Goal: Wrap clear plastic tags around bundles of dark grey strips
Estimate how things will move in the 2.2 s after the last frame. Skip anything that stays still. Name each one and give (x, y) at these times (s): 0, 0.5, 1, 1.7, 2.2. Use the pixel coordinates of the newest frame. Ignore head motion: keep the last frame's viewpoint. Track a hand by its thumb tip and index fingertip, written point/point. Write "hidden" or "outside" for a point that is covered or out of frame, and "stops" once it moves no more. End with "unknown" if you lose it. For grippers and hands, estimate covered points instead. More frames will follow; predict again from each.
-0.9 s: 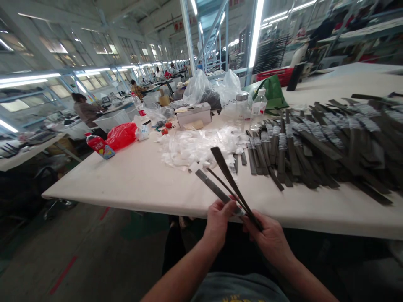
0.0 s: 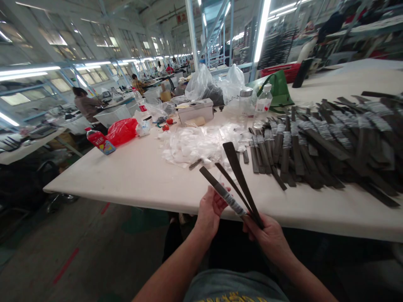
bunch of dark grey strips: (244, 185) (262, 176) (241, 175) (214, 174) (203, 168)
tagged dark grey strip bundle: (225, 195) (231, 182) hidden hidden hidden
clear plastic tag: hidden hidden (222, 193) (225, 216) (225, 208)
left hand: (213, 186)/(225, 187) (253, 199)/(256, 208) (235, 195)/(238, 200) (241, 220)/(248, 231) (233, 218)/(235, 222)
right hand: (242, 215)/(245, 226) (256, 207)/(254, 215) unknown

